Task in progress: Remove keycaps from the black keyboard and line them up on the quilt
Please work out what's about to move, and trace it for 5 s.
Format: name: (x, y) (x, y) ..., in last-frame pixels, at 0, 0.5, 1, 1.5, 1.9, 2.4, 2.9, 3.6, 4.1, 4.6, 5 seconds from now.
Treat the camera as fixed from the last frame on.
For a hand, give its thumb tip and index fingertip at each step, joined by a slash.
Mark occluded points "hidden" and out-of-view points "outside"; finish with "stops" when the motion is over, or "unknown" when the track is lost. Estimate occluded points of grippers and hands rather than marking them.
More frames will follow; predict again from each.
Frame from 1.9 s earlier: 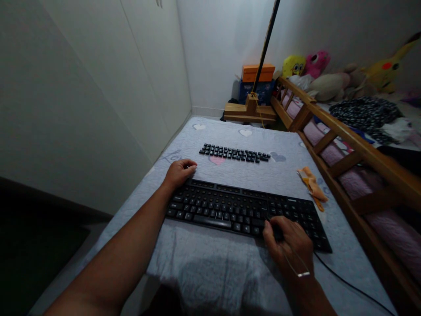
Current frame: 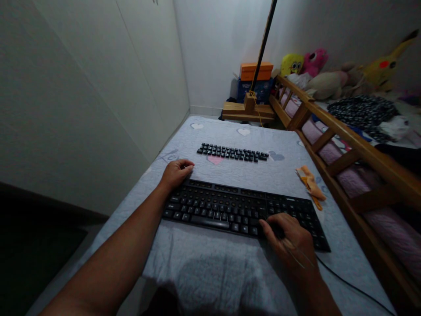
wire keycap puller with dark handle: (280, 233) (273, 225) (277, 226) (277, 229) (280, 235) (278, 234) (282, 220) (279, 222) (285, 221) (291, 219) (277, 224)
left hand: (194, 168)/(194, 167) (194, 168)/(194, 167) (194, 168)/(194, 167) (194, 168)/(194, 167) (194, 168)/(194, 167) (194, 168)/(194, 167) (194, 168)/(194, 167) (194, 168)/(194, 167) (194, 168)/(194, 167) (196, 165)/(197, 161) (241, 211)/(249, 201)
right hand: (264, 221)/(267, 227) (261, 216)/(267, 227) (263, 217)/(268, 223) (264, 218)/(269, 225) (264, 223)/(270, 226) (266, 223)/(268, 227) (266, 212)/(272, 223) (266, 214)/(268, 219) (269, 211)/(273, 218) (272, 210)/(276, 216) (262, 215)/(264, 220)

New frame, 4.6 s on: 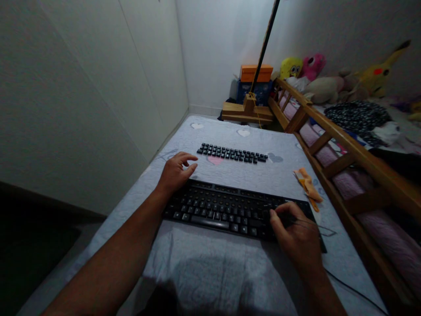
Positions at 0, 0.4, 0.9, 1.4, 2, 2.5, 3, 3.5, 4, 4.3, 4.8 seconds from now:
wire keycap puller with dark handle: (290, 219) (277, 224) (272, 229) (275, 233) (289, 223) (265, 221) (288, 181) hidden hidden hidden hidden
large black Enter keycap: (262, 213) (262, 213) (262, 213) (252, 211) (251, 210) (249, 210) (271, 173) (270, 164) (266, 163) (268, 164) (264, 163)
left hand: (196, 165)/(198, 161) (242, 212)/(249, 202) (246, 216)/(253, 205) (246, 218)/(248, 208) (245, 215)/(247, 203) (246, 215)/(249, 204) (208, 165)/(209, 163) (193, 161)/(191, 164) stops
right hand: (272, 211)/(276, 217) (262, 215)/(264, 221) (257, 220)/(260, 226) (261, 225)/(259, 229) (280, 214)/(271, 218) (252, 216)/(250, 211) (274, 180)/(275, 179) (272, 169)/(273, 170) (266, 168)/(268, 169) (268, 168)/(270, 169) (264, 167)/(267, 168)

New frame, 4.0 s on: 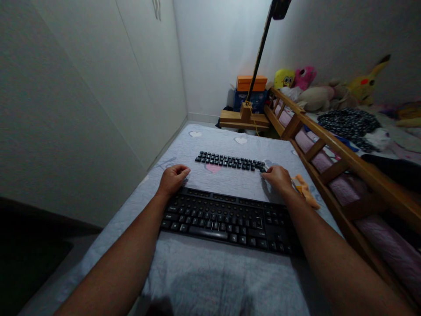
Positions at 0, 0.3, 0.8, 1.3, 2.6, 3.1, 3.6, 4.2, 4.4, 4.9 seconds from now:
wire keycap puller with dark handle: hidden hidden hidden hidden hidden (290, 188) (299, 204) (297, 204) stops
right hand: (264, 175)/(266, 176) (265, 175)/(267, 176) (262, 174)/(265, 175) (261, 175)/(263, 176) (258, 174)/(262, 177) (292, 171)/(280, 173) (306, 191)/(289, 191) (305, 193)/(286, 192) stops

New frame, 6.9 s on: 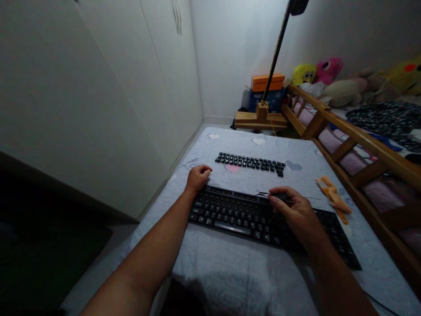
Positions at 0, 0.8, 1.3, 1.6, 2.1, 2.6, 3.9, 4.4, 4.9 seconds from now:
wire keycap puller with dark handle: (283, 198) (215, 204) stops
right hand: (270, 197)/(269, 193) (205, 205)/(202, 200) (203, 207)/(200, 203) (205, 207)/(202, 204) (206, 206)/(204, 204) (204, 207)/(202, 206) (206, 206)/(206, 206) stops

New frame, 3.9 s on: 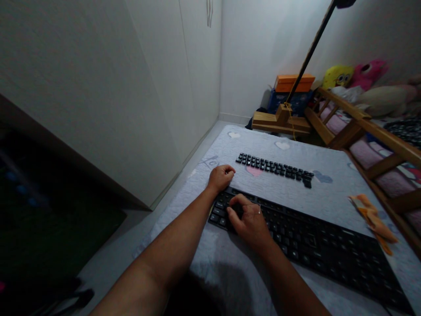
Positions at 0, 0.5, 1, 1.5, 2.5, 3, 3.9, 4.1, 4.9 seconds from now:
wire keycap puller with dark handle: (239, 210) (240, 209) (239, 210) (252, 205) (345, 245) (341, 247) (339, 248) (340, 248) (336, 248)
right hand: (230, 209)/(229, 209) (232, 209)/(231, 208) (230, 209)/(230, 209) (240, 205)/(239, 205) (327, 243)/(327, 243) (324, 245)/(322, 248) (333, 243)/(328, 250) (333, 242)/(326, 248) (327, 237)/(321, 241)

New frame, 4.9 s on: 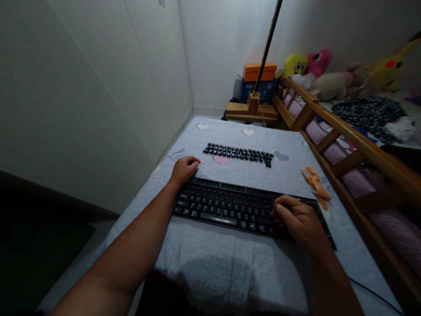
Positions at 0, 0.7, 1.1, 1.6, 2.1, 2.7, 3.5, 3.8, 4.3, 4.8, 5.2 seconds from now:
wire keycap puller with dark handle: (283, 213) (283, 210) (282, 214) (281, 212) (281, 206) (278, 200) (279, 202) (277, 198) (277, 213) (279, 201) (278, 194)
right hand: (276, 206)/(273, 210) (275, 205)/(272, 211) (271, 216)/(268, 211) (270, 213)/(268, 212) (269, 209)/(269, 208) (268, 207)/(267, 204) (269, 207)/(268, 206) (268, 205)/(267, 202) (268, 214)/(265, 213) (269, 206)/(269, 205) (267, 202)/(268, 199)

